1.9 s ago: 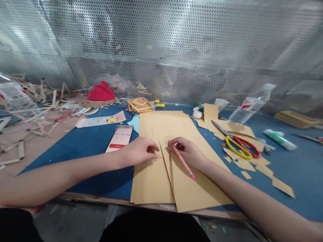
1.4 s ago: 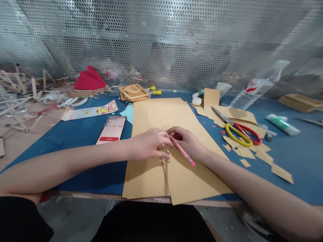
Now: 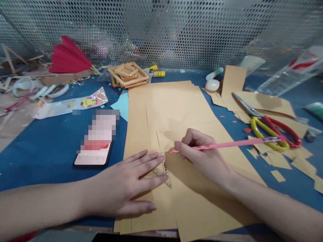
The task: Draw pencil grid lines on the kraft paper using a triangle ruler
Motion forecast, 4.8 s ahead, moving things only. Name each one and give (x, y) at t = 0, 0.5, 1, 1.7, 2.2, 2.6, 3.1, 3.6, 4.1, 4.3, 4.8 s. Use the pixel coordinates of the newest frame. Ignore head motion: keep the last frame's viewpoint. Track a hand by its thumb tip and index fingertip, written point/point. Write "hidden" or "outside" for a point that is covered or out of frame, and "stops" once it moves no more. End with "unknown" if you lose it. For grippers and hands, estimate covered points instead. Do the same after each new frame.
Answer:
pink pencil: (217, 146) (217, 148) (218, 146) (219, 145) (215, 145) (213, 139) (239, 208) (215, 199) (235, 164) (233, 160) (227, 159)
clear triangle ruler: (163, 172) (163, 172) (163, 172) (163, 172) (163, 172) (163, 171) (162, 187) (163, 186) (164, 181) (164, 176) (163, 175)
kraft paper sheet: (204, 183) (204, 183) (204, 183) (204, 183) (204, 183) (204, 183) (204, 177) (205, 168) stops
right hand: (177, 144)/(188, 151) (176, 145)/(186, 152) (176, 151)/(189, 155) (176, 148)/(188, 153) (176, 155)/(191, 159) (179, 143)/(196, 151) (192, 183)/(184, 169) (186, 183)/(177, 165) (176, 154)/(179, 158) (176, 149)/(188, 156) (173, 150)/(185, 158)

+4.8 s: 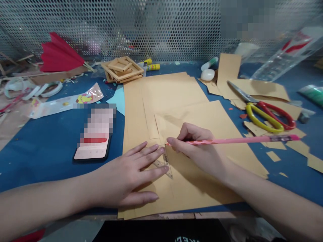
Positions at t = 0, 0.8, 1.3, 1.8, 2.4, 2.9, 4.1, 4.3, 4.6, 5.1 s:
pink pencil: (223, 141) (224, 143) (224, 139) (220, 134) (223, 139) (225, 139) (225, 141) (227, 141) (222, 139) (239, 143)
clear triangle ruler: (163, 163) (163, 163) (163, 163) (164, 166) (164, 171) (165, 170) (162, 161) (165, 173) (168, 172) (166, 160)
left hand: (156, 199)/(169, 170) (154, 199)/(168, 170) (154, 196)/(168, 170) (156, 198)/(170, 173) (155, 206)/(170, 178) (155, 206)/(170, 179) (156, 183)/(166, 168) (154, 179)/(165, 169) (159, 181)/(162, 167) (151, 169)/(162, 159)
right hand: (171, 138)/(184, 145) (170, 139)/(183, 145) (172, 144)/(186, 149) (174, 147)/(187, 150) (172, 147)/(185, 152) (173, 147)/(186, 152) (173, 138)/(183, 144) (173, 139)/(183, 144) (172, 139)/(183, 145) (184, 130)/(179, 137)

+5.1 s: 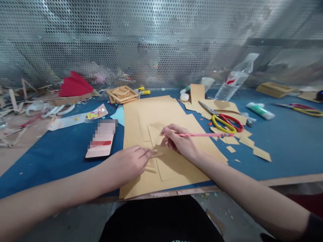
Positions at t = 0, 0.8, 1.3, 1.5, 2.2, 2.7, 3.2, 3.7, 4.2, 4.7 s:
pink pencil: (195, 135) (199, 156) (199, 157) (198, 161) (197, 160) (201, 153) (206, 138) (205, 138) (208, 135) (194, 140)
clear triangle ruler: (155, 154) (156, 145) (157, 147) (157, 148) (156, 148) (156, 146) (167, 131) (160, 136) (156, 150) (156, 163)
left hand: (145, 161)/(153, 154) (155, 147)/(160, 151) (155, 148)/(162, 151) (157, 148)/(161, 155) (158, 148)/(159, 157) (150, 148)/(160, 153) (137, 139)/(163, 134) (152, 150)/(150, 139) (147, 151)/(157, 145) (153, 168)/(157, 156)
right hand: (164, 130)/(163, 136) (163, 146)/(161, 143) (164, 148)/(162, 146) (163, 149)/(161, 148) (161, 149)/(160, 148) (163, 146)/(162, 143) (175, 130)/(176, 129) (172, 131)/(174, 131) (180, 119)/(172, 129) (161, 136)/(164, 139)

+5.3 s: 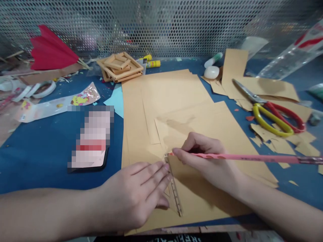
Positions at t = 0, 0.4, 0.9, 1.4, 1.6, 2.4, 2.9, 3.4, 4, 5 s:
pink pencil: (235, 157) (236, 158) (238, 159) (237, 158) (238, 157) (239, 158) (240, 158) (239, 156) (233, 158) (249, 159)
clear triangle ruler: (169, 186) (170, 186) (171, 185) (171, 186) (171, 186) (172, 186) (172, 185) (171, 186) (172, 186) (173, 214)
left hand: (165, 203)/(174, 179) (167, 203)/(174, 179) (170, 202)/(175, 178) (167, 201)/(175, 184) (167, 201)/(175, 186) (167, 201)/(175, 186) (168, 202)/(176, 185) (169, 202)/(176, 185) (170, 202)/(177, 185) (170, 233)/(178, 213)
right hand: (176, 150)/(190, 158) (176, 151)/(191, 158) (176, 151)/(190, 158) (176, 152)/(190, 158) (176, 150)/(191, 155) (176, 151)/(190, 157) (177, 152)/(192, 158) (179, 157)/(195, 162) (185, 187)/(202, 184) (189, 165)/(199, 170)

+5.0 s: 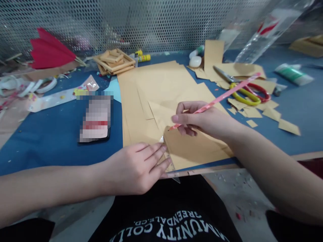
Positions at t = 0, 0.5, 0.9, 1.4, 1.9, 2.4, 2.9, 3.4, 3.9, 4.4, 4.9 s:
pink pencil: (211, 104) (227, 136) (225, 136) (226, 135) (228, 135) (222, 133) (230, 131) (255, 131) (251, 138) (209, 149) (245, 115)
clear triangle ruler: (167, 163) (170, 169) (172, 169) (172, 168) (172, 169) (172, 169) (171, 173) (168, 177) (155, 145) (154, 133) (158, 122)
kraft paper sheet: (188, 125) (188, 125) (188, 125) (188, 125) (188, 125) (188, 125) (188, 125) (188, 125) (188, 125) (191, 124) (192, 133)
left hand: (165, 174)/(171, 161) (169, 181)/(175, 166) (170, 180)/(176, 166) (170, 180)/(176, 165) (172, 180)/(175, 166) (172, 180)/(177, 166) (167, 184)/(175, 170) (159, 181)/(173, 166) (148, 141)/(156, 133) (143, 136)/(155, 127) (149, 128)/(159, 117)
right hand: (174, 120)/(182, 125) (176, 143)/(193, 148) (176, 144)/(191, 149) (177, 144)/(190, 149) (176, 144)/(191, 148) (178, 150)/(194, 152) (183, 139)/(201, 145) (205, 115)/(205, 132) (191, 122)/(193, 131) (187, 133)/(177, 123) (191, 101)/(184, 102)

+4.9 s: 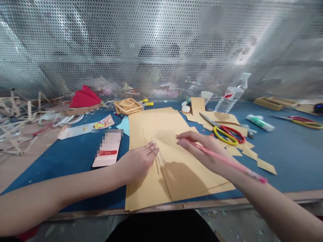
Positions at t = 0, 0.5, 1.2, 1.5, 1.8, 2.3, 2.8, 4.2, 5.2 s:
pink pencil: (215, 155) (184, 132) (186, 131) (183, 129) (183, 130) (183, 130) stops
clear triangle ruler: (158, 155) (160, 149) stops
left hand: (151, 159)/(160, 150) (155, 154)/(161, 145) (159, 154)/(162, 148) (158, 151)/(160, 148) (155, 155)/(160, 149) (158, 151)/(160, 149) stops
right hand: (180, 142)/(177, 141) (163, 128)/(161, 132) (164, 129)/(164, 129) (163, 130)/(170, 132) (162, 130)/(169, 132) (164, 131)/(170, 133) (163, 131)/(169, 133) (164, 131)/(169, 133) (166, 135)/(171, 135)

